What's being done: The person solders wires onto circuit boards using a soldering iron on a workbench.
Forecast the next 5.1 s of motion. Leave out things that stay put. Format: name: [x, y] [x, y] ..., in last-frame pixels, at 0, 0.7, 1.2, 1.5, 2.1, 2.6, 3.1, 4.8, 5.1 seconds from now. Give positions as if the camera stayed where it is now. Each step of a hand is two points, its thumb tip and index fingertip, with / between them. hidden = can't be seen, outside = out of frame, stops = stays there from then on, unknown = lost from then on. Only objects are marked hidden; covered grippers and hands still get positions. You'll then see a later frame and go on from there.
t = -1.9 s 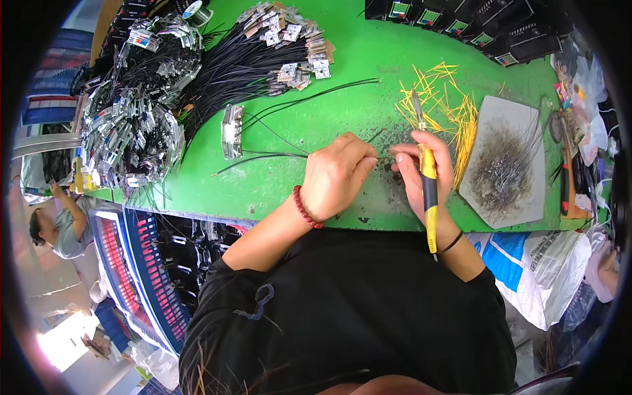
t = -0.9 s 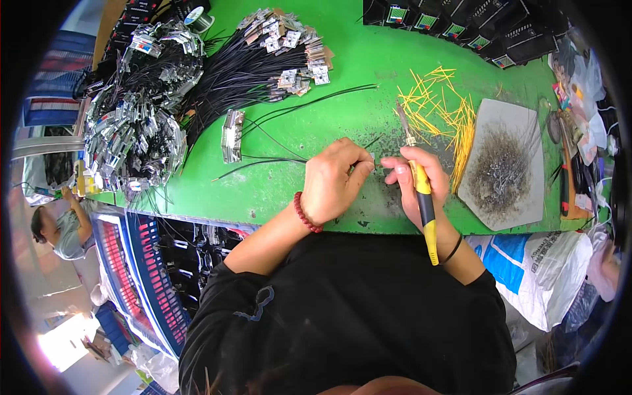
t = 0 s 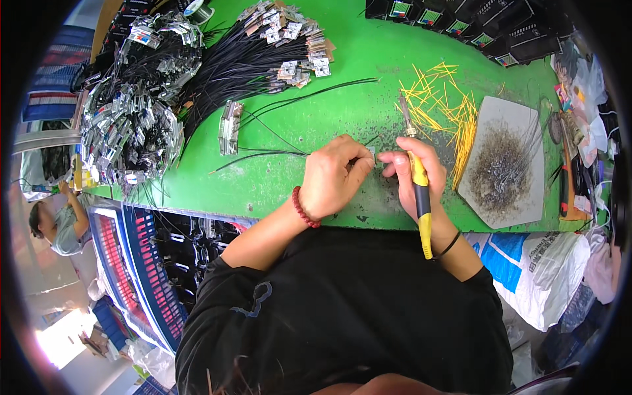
yellow and black soldering iron: [419, 176] [416, 179] [414, 180] [413, 161] [501, 212] [525, 250] [524, 247] [442, 191] [442, 190]
small white circuit board: [376, 162] [371, 160] [371, 159] [371, 160] [374, 155] [362, 154] [362, 154] [372, 157] [371, 157]
black wires attached to a silver module: [257, 149] [255, 151] [255, 150] [254, 150] [265, 145] [282, 132] [283, 133] [260, 147] [260, 147]
left hand: [367, 160]/[364, 160] [364, 152]/[361, 152] [364, 150]/[360, 150] [366, 158]/[362, 156] [367, 163]/[367, 159] [351, 161]/[351, 158] [350, 160]/[350, 157] [366, 160]/[363, 158] [364, 161]/[363, 157]
right hand: [396, 156]/[399, 139] [394, 163]/[399, 147] [391, 165]/[395, 150] [381, 155]/[392, 128] [504, 213]/[494, 180] [522, 232]/[524, 231] [520, 231]/[521, 230] [422, 181]/[427, 176] [421, 180]/[427, 177]

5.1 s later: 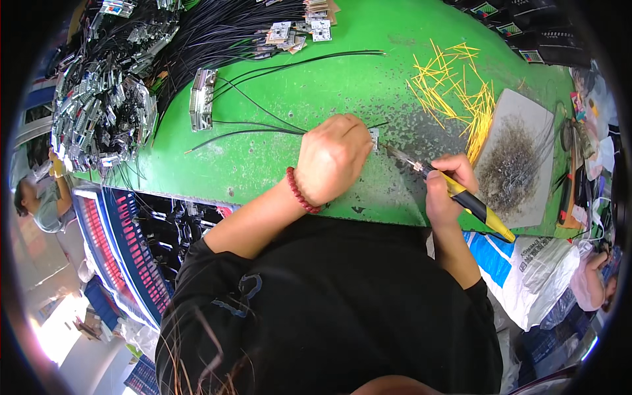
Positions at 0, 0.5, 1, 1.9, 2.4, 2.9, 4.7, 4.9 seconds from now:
yellow and black soldering iron: [450, 186] [448, 184] [453, 189] [419, 138] [425, 147] [432, 175] [451, 182] [450, 181]
right hand: [428, 171]/[436, 169] [426, 168]/[432, 165] [433, 173]/[441, 170] [403, 125]/[395, 105] [399, 132]/[406, 108] [399, 151]/[410, 133] [427, 167]/[438, 163] [424, 166]/[435, 163]

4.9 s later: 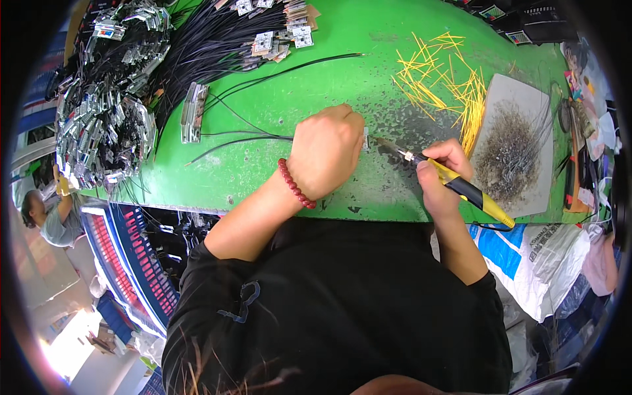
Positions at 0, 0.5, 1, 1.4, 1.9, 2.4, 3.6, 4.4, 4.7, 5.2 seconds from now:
yellow and black soldering iron: [444, 174] [438, 174] [450, 181] [457, 187] [459, 186] [455, 170] [424, 136] [408, 143] [389, 153] [391, 151]
black wires attached to a silver module: [234, 132] [234, 132] [233, 132] [233, 120] [231, 107] [225, 107] [229, 123] [227, 130] [231, 129] [245, 122]
right hand: [416, 161]/[428, 156] [410, 162]/[422, 156] [425, 166]/[437, 159] [437, 172]/[448, 160] [438, 169]/[448, 157] [441, 150]/[444, 136] [382, 120]/[397, 92] [391, 141]/[377, 126] [374, 152]/[358, 134] [373, 153]/[371, 120]

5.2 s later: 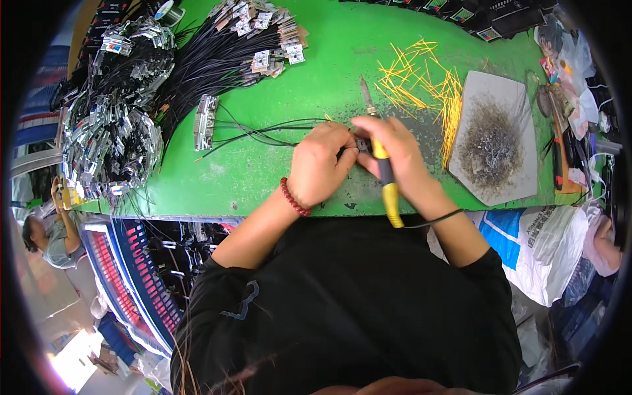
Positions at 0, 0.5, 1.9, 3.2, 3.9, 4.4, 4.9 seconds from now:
yellow and black soldering iron: [379, 150] [488, 190] [512, 221] [435, 177] [435, 177] [439, 178] [442, 177]
black wires attached to a silver module: [248, 132] [259, 128] [268, 128] [257, 130] stops
right hand: [363, 154]/[358, 123] [496, 196]/[473, 159] [510, 210]/[510, 208] [410, 169]/[419, 163] [408, 170]/[418, 163] [415, 170]/[425, 164] [419, 169]/[428, 162]

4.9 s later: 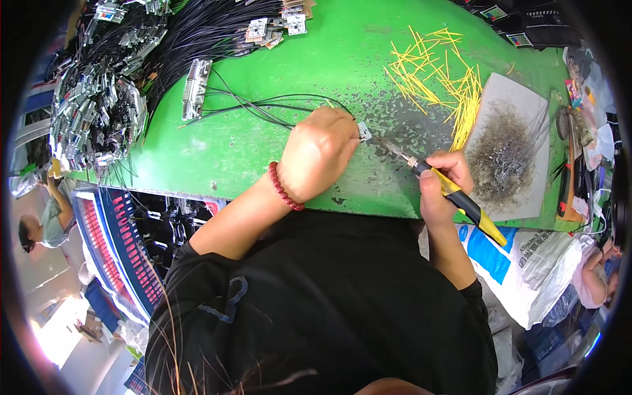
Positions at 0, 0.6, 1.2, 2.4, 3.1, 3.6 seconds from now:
yellow and black soldering iron: [444, 184] [439, 180] [445, 177] [448, 192] [513, 239] [513, 240]
right hand: [421, 170]/[431, 164] [414, 168]/[424, 161] [421, 165]/[432, 159] [422, 175]/[432, 170] [511, 224]/[514, 225] [510, 225]/[512, 226]

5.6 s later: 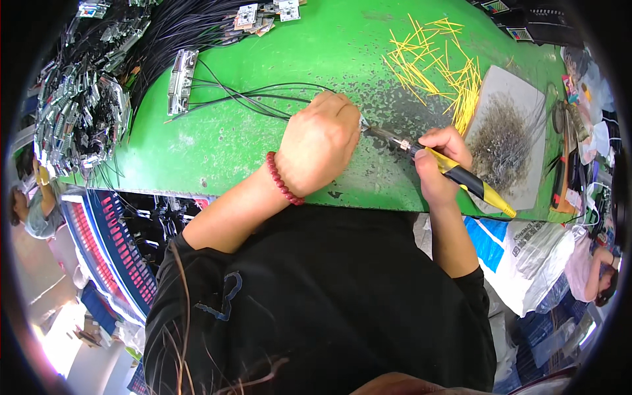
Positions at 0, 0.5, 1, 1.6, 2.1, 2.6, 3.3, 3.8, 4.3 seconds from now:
yellow and black soldering iron: [441, 163] [441, 165] [447, 168] [444, 167] [439, 169] [451, 167] [446, 166] [399, 111] [397, 108]
right hand: [416, 150]/[425, 146] [415, 153]/[423, 147] [422, 152]/[431, 149] [417, 147]/[429, 137] [412, 153]/[421, 149] [424, 150]/[433, 147] [429, 144]/[425, 116] [366, 99]/[369, 72] [368, 101]/[367, 75]

